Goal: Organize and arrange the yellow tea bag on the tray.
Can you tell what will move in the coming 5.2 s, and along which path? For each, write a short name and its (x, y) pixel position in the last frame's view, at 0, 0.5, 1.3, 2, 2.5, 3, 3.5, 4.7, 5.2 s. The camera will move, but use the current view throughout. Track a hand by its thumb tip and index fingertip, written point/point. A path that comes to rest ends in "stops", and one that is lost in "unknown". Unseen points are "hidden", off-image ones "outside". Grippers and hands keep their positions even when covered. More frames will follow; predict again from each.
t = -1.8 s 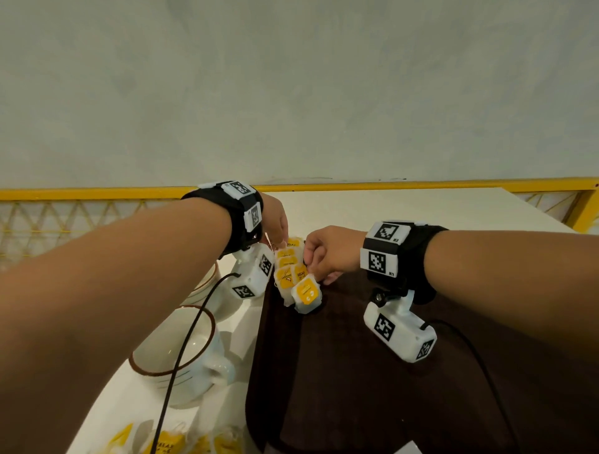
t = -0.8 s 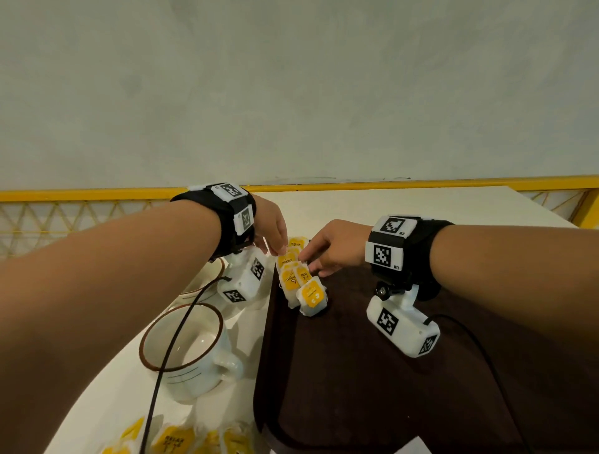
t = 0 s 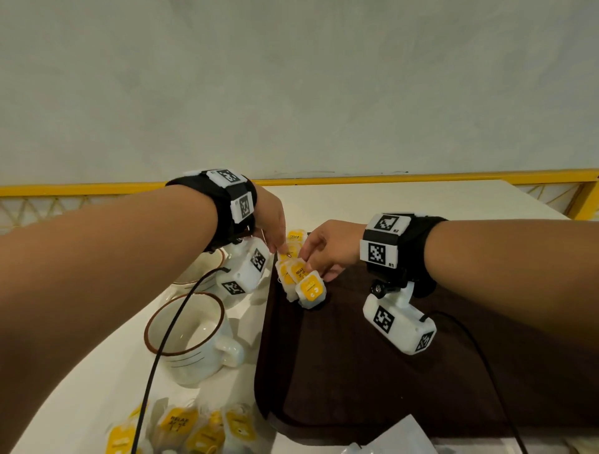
left hand: (283, 250)/(279, 250) (284, 262)/(278, 254) (280, 272)/(280, 268) (291, 254)/(286, 253) (288, 265)/(286, 258) (285, 265)/(289, 269) (286, 264)/(291, 262) (277, 265)/(271, 258) unknown
right hand: (306, 270)/(300, 264) (307, 282)/(305, 274) (309, 271)/(306, 265) (337, 281)/(323, 273) (301, 302)/(301, 297) (318, 303)/(294, 305) (321, 298)/(279, 309) (318, 276)/(303, 289) (315, 269)/(306, 261)

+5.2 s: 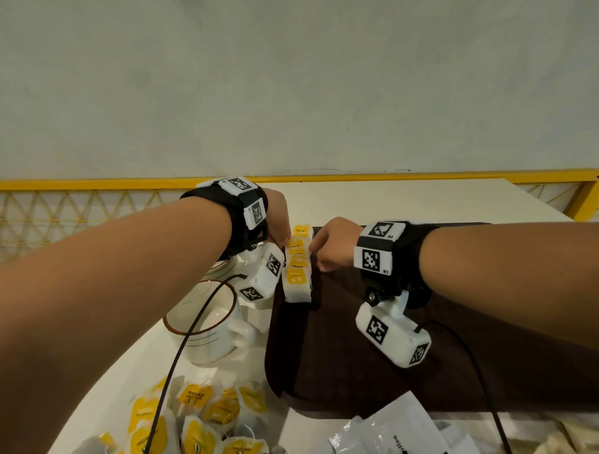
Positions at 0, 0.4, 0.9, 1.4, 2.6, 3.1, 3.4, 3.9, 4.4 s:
right hand: (321, 261)/(312, 253) (322, 239)/(308, 232) (312, 278)/(287, 287) (323, 278)/(292, 289) (325, 231)/(313, 226) (320, 233)/(311, 225) (324, 236)/(315, 233) (310, 254)/(313, 249) (308, 262)/(305, 248)

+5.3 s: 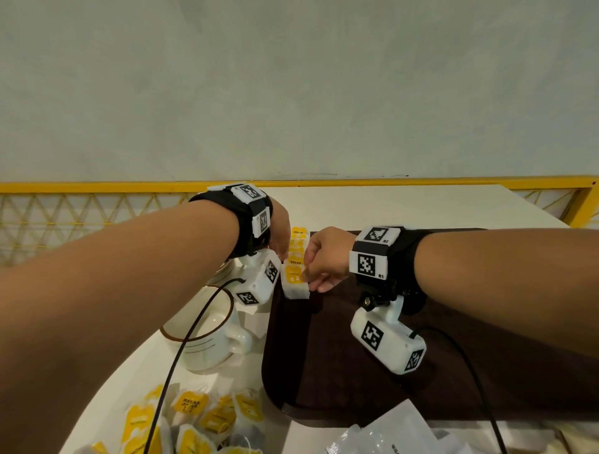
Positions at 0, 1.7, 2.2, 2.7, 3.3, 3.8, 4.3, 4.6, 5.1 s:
row of yellow-tagged tea bags: (296, 263) (298, 283) stops
handful of yellow-tagged tea bags: hidden outside (214, 451) (240, 398) (250, 447) (447, 247) (504, 247) (538, 264) (561, 287)
small bunch of yellow-tagged tea bags: hidden outside outside outside (158, 395) (359, 245) (361, 259) (374, 281) (397, 327)
left hand: (286, 257)/(280, 252) outside outside outside (218, 446)/(205, 384) (412, 216)/(406, 201) (384, 222)/(416, 212) (398, 252)/(439, 259) (391, 281)/(452, 313)
right hand: (305, 279)/(308, 267) outside (232, 449)/(212, 449) (243, 398)/(214, 373) (197, 449)/(178, 428) (420, 219)/(390, 186) (470, 266)/(456, 225) (502, 248)/(476, 238) (513, 274)/(513, 274)

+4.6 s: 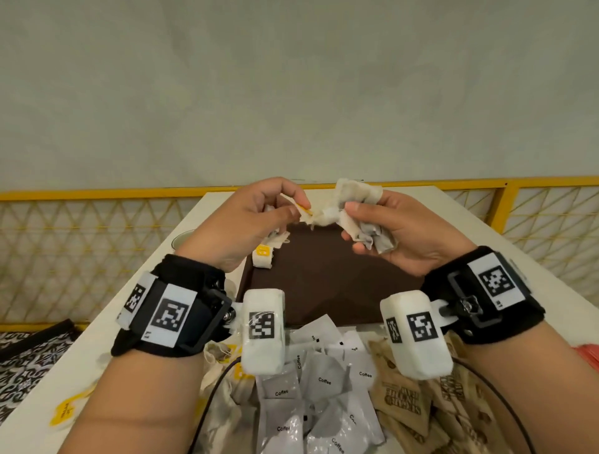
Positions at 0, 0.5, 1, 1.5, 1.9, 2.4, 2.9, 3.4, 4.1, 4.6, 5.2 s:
handful of yellow-tagged tea bags: (361, 213) (359, 219) (354, 233) (381, 231) (356, 236) (342, 240) (355, 229) (346, 226) (345, 233) (352, 220) (349, 221)
small bunch of yellow-tagged tea bags: (284, 225) (293, 246) (298, 240) (309, 243) (295, 237) (294, 237) (287, 203) (311, 219) (317, 222) (322, 220) (323, 226)
left hand: (298, 212)/(310, 210) (294, 226)/(313, 234) (310, 208)/(313, 223) (322, 229)/(324, 230) (309, 223)/(324, 213) (317, 215)/(321, 196) (303, 215)/(309, 187) (322, 205)/(325, 195) (317, 209)/(317, 209) (322, 212)/(325, 205) (327, 208)/(327, 209)
right hand: (345, 206)/(334, 202) (340, 215)/(340, 215) (328, 229)/(325, 202) (356, 211)/(353, 204) (334, 224)/(338, 225) (328, 225)/(331, 227) (342, 214)/(336, 206) (336, 209)/(336, 210) (336, 214)/(340, 216) (346, 199)/(350, 202) (340, 206)/(349, 196)

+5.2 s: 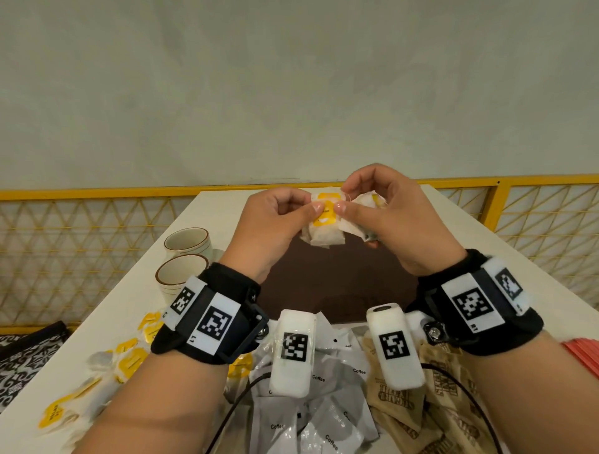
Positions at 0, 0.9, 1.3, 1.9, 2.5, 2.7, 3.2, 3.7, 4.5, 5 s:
handful of yellow-tagged tea bags: (343, 217) (342, 214) (345, 213) (345, 216) (362, 225) (359, 233) (345, 233) (341, 222) (342, 217) (342, 223)
small bunch of yellow-tagged tea bags: (316, 223) (312, 214) (311, 214) (322, 216) (326, 203) (324, 210) (305, 230) (307, 216) (328, 220) (327, 228)
left hand: (321, 205)/(321, 205) (311, 194)/(317, 196) (311, 191)/(323, 188) (324, 200)/(333, 178) (345, 221)/(351, 196) (345, 225)/(345, 215) (322, 229)/(315, 229) (309, 214)/(311, 193) (319, 209)/(342, 214) (338, 208)/(336, 230)
right hand: (334, 202)/(342, 192) (338, 202)/(347, 204) (340, 195)/(344, 195) (336, 197)/(344, 198) (346, 195)/(342, 194) (336, 208)/(333, 206) (338, 215)/(339, 217) (344, 215)/(346, 206) (339, 201)/(344, 207) (340, 212)/(335, 188)

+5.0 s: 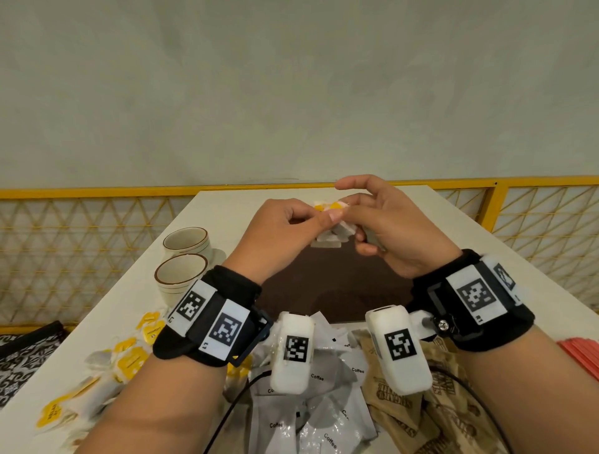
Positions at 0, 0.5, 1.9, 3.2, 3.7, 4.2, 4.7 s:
handful of yellow-tagged tea bags: (341, 223) (342, 221) (343, 223) (337, 216) (338, 208) (277, 255) (260, 274)
small bunch of yellow-tagged tea bags: (326, 227) (313, 217) (330, 229) (315, 241) (309, 233) (253, 251) (248, 265)
left hand: (337, 208)/(336, 230) (313, 214)/(324, 211) (314, 212)/(343, 220) (319, 214)/(324, 227) (308, 228)/(309, 217) (252, 249)/(252, 240) (249, 260)/(251, 251)
right hand: (339, 212)/(334, 188) (351, 204)/(348, 203) (336, 196)/(331, 193) (344, 216)/(340, 211) (346, 207)/(345, 199) (276, 249)/(274, 242) (260, 269)/(255, 263)

